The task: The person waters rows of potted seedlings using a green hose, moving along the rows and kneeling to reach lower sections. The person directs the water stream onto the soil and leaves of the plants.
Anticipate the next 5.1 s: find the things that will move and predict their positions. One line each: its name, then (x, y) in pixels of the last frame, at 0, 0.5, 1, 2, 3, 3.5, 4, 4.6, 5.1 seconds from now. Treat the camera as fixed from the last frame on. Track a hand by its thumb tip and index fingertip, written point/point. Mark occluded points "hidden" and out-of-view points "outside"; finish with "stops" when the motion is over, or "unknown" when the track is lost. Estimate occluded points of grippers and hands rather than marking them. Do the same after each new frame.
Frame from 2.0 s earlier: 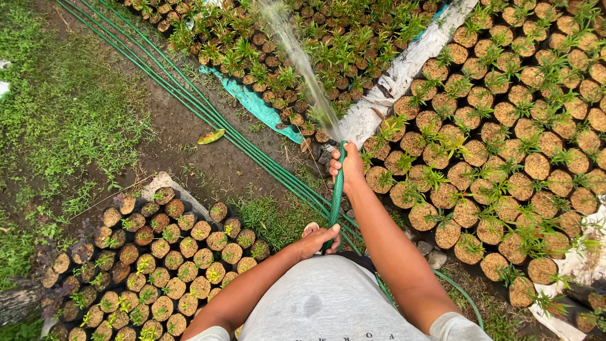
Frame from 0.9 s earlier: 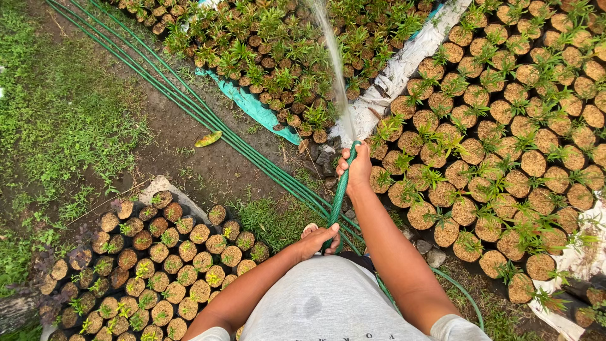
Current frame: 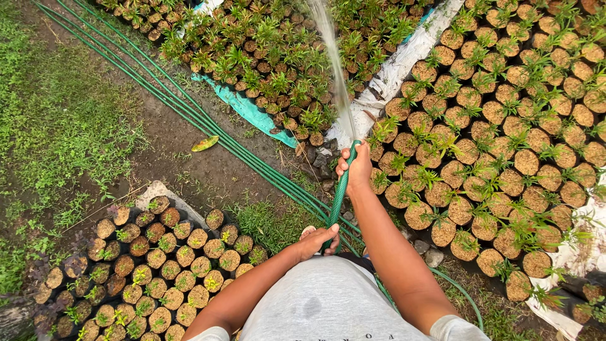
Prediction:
green garden hose: (339, 196) (340, 196) (341, 197) (343, 198) (343, 196) (344, 196) (345, 196) (342, 192) (339, 181)
left hand: (336, 224)/(330, 248) (336, 224)/(330, 248) (336, 225)/(330, 248) (338, 224)/(331, 247) (338, 224)/(331, 247) (338, 223)/(331, 246) (337, 222)/(329, 245) (333, 217)/(325, 239) (329, 205)/(319, 227)
right hand: (358, 145)/(356, 143) (361, 146)/(359, 144) (366, 147)/(363, 146) (368, 146)/(365, 145) (367, 146)/(364, 145) (371, 147)/(368, 144) (374, 147)/(371, 144) (375, 143)/(373, 141) (375, 130)/(373, 129)

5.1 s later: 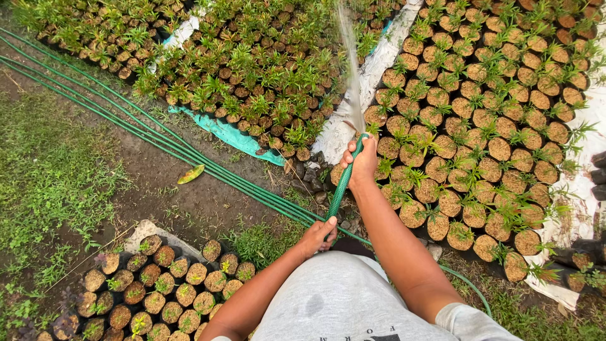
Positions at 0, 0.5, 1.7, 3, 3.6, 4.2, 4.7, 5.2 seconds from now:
green garden hose: (339, 192) (340, 187) (345, 192) (353, 213) (387, 244) (418, 271) (416, 257) (360, 234)
left hand: (332, 218)/(326, 240) (331, 214)/(324, 236) (332, 217)/(321, 238) (345, 235)/(332, 255) (367, 262)/(348, 277) (402, 285)/(393, 300) (402, 281)/(398, 292) (361, 243)/(363, 256)
right hand: (366, 138)/(364, 137) (370, 133)/(369, 129) (389, 144)/(387, 141) (381, 166)/(372, 172) (438, 211)/(434, 207) (470, 239)/(467, 237) (452, 215)/(446, 212) (424, 322)/(431, 322)

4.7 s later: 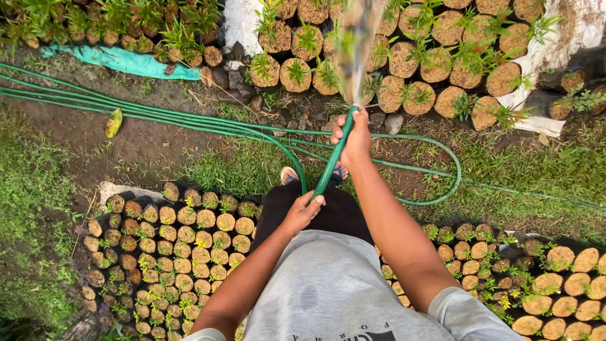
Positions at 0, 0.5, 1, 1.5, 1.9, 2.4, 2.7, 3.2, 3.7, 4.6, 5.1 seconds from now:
green garden hose: (329, 170) (279, 157) (274, 150) (273, 137) (264, 130) (262, 135) (261, 134) (262, 136) (277, 135) (302, 137) (311, 138)
left hand: (321, 197)/(322, 205) (282, 166)/(289, 177) (277, 158)/(286, 166) (275, 145)/(286, 149) (264, 137)/(276, 141) (262, 140)/(274, 146) (263, 140)/(274, 146) (263, 143)/(275, 148) (277, 142)/(285, 149) (302, 141)/(308, 149) (312, 140)/(316, 153)
right hand: (357, 110)/(353, 106) (361, 215)/(373, 208) (372, 253)/(380, 255) (315, 150)/(314, 149) (296, 146)/(295, 144) (298, 142)/(296, 140) (294, 140)/(291, 138) (290, 139)/(286, 138) (291, 129)/(287, 124) (298, 116)/(300, 102) (304, 113)/(303, 102)

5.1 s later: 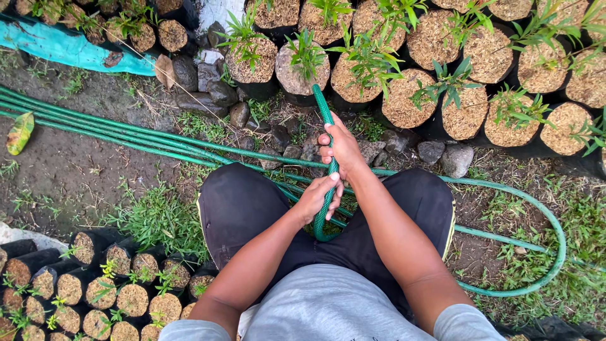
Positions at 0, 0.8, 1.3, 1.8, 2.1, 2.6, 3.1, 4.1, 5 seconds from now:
green garden hose: (333, 168) (339, 167) (344, 167) (346, 163) (347, 164) (347, 164) (347, 164) (348, 165) (356, 169)
left hand: (335, 173)/(339, 193) (343, 174)/(341, 200) (346, 173)/(344, 199) (345, 172)/(342, 196) (346, 172)/(343, 196) (348, 173)/(343, 197) (348, 174)/(344, 197) (349, 174)/(344, 198) (352, 178)/(344, 200)
right hand: (327, 127)/(327, 109) (333, 125)/(331, 108) (339, 124)/(339, 106) (352, 122)/(358, 107) (354, 122)/(359, 108) (352, 124)/(358, 107) (353, 124)/(359, 107) (355, 125)/(361, 109) (377, 134)/(389, 121)

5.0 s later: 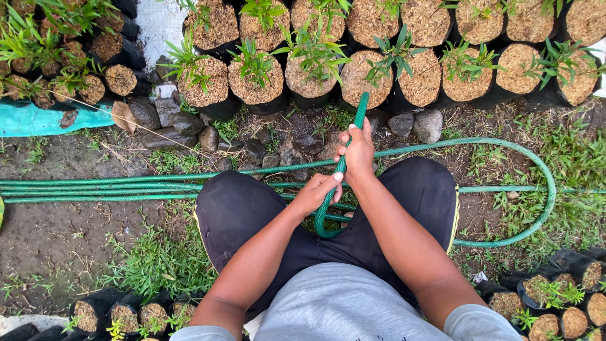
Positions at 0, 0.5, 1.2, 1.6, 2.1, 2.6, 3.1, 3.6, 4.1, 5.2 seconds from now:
green garden hose: (341, 166) (342, 167) (347, 169) (350, 170) (356, 172) (370, 174) (416, 172) (417, 172) (418, 175) (425, 173)
left hand: (339, 176)/(337, 199) (340, 176)/(338, 201) (345, 179)/(342, 203) (350, 180)/(345, 203) (355, 182)/(349, 207) (360, 187)/(356, 210) (401, 203)/(406, 180) (401, 208)/(406, 183) (401, 211)/(406, 185) (395, 208)/(400, 187)
right hand: (352, 128)/(361, 114) (354, 127)/(362, 114) (359, 127)/(365, 114) (363, 126)/(370, 112) (368, 126)/(373, 111) (387, 126)/(392, 114) (425, 116)/(422, 108) (427, 106)/(431, 97) (423, 107)/(425, 98) (454, 109)/(471, 99)

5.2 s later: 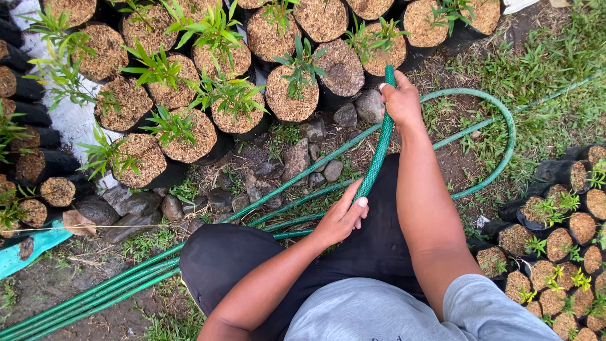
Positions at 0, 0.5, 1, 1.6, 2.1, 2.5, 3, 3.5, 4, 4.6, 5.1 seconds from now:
green garden hose: (380, 154) (380, 154) (382, 152) (383, 153) (383, 154) (385, 154) (385, 150) (389, 147) stops
left hand: (365, 200)/(363, 177) (366, 202)/(361, 177) (370, 201)/(365, 176) (369, 202)/(365, 177) (370, 202)/(365, 177) (370, 203)/(364, 177) (367, 198)/(363, 173) (370, 193)/(365, 169) (371, 193)/(368, 170) (369, 185)/(366, 164) (369, 185)/(367, 162)
right hand: (381, 86)/(393, 71) (380, 86)/(389, 71) (383, 84)/(394, 70) (382, 84)/(392, 71) (382, 84)/(391, 72) (384, 83)/(393, 71) (397, 79)/(409, 66) (410, 71)/(421, 59) (411, 72)/(421, 60) (440, 67)/(464, 55) (443, 64)/(471, 53)

